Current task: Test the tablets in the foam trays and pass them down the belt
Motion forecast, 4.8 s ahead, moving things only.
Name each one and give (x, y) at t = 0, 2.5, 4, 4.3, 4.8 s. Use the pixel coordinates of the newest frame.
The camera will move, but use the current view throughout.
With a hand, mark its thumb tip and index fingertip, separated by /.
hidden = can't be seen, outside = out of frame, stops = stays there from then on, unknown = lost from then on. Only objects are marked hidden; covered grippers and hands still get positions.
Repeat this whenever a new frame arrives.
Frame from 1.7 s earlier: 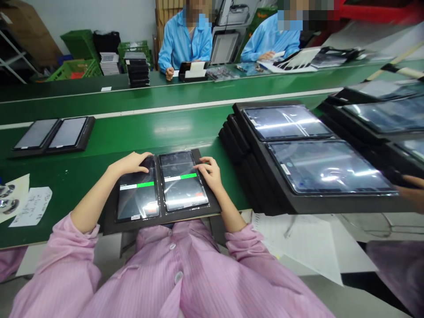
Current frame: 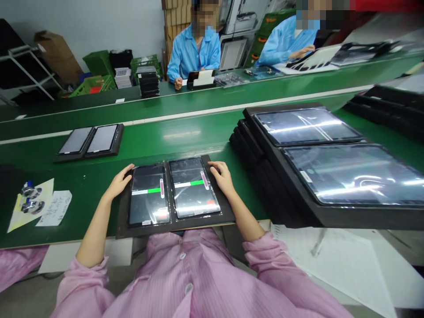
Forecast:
black foam tray with two tablets: (172, 193) (172, 193) hidden (348, 136) (329, 138)
left hand: (131, 174)/(132, 165) (172, 171)/(171, 163) (195, 95)/(218, 91) (230, 123)/(237, 121) (198, 165)/(202, 158)

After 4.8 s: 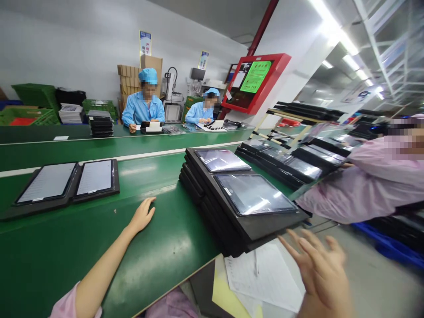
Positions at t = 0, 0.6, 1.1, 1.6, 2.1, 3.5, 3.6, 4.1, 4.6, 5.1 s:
black foam tray with two tablets: (72, 183) (72, 183) (72, 183) (72, 183) (105, 186) (114, 248) stops
left hand: (154, 207)/(157, 199) (147, 214)/(151, 205) (131, 204)/(135, 197) (63, 208)/(33, 207) (62, 226)/(37, 218) (40, 313)/(31, 292) (44, 304)/(34, 284) (44, 296)/(23, 277) (43, 293)/(31, 272) (47, 281)/(42, 261)
right hand: (297, 234)/(321, 227) (242, 231)/(243, 227) (278, 269)/(260, 252) (136, 192)/(142, 180) (143, 197)/(150, 186) (150, 257)/(146, 240) (144, 261)/(141, 242) (148, 254)/(149, 230) (148, 251)/(150, 230) (151, 241)/(158, 224)

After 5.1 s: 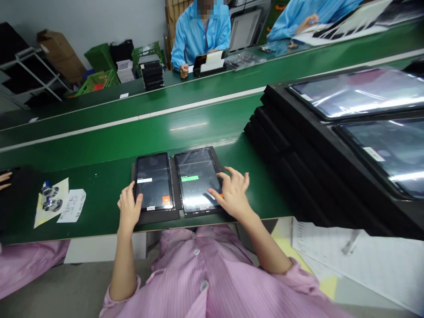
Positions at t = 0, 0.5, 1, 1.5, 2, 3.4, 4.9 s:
left hand: (139, 193)/(134, 182) (140, 188)/(125, 170) (167, 172)/(168, 152) (161, 169)/(163, 159) unknown
right hand: (208, 188)/(215, 175) (236, 192)/(250, 176) (201, 149)/(196, 155) (213, 145)/(202, 148) (210, 147)/(202, 148) (209, 141)/(201, 145) (210, 163)/(212, 154)

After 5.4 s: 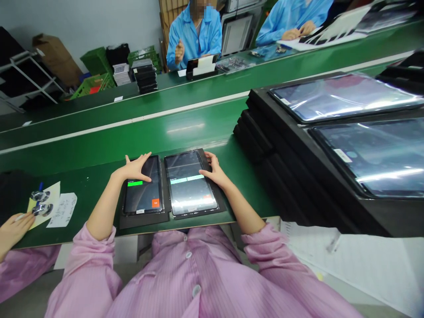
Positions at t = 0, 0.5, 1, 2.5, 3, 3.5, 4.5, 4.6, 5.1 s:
left hand: (152, 180)/(151, 153) (153, 174)/(154, 154) (154, 174)/(160, 170) unknown
right hand: (198, 172)/(203, 153) (203, 169)/(200, 159) (203, 167)/(202, 163) unknown

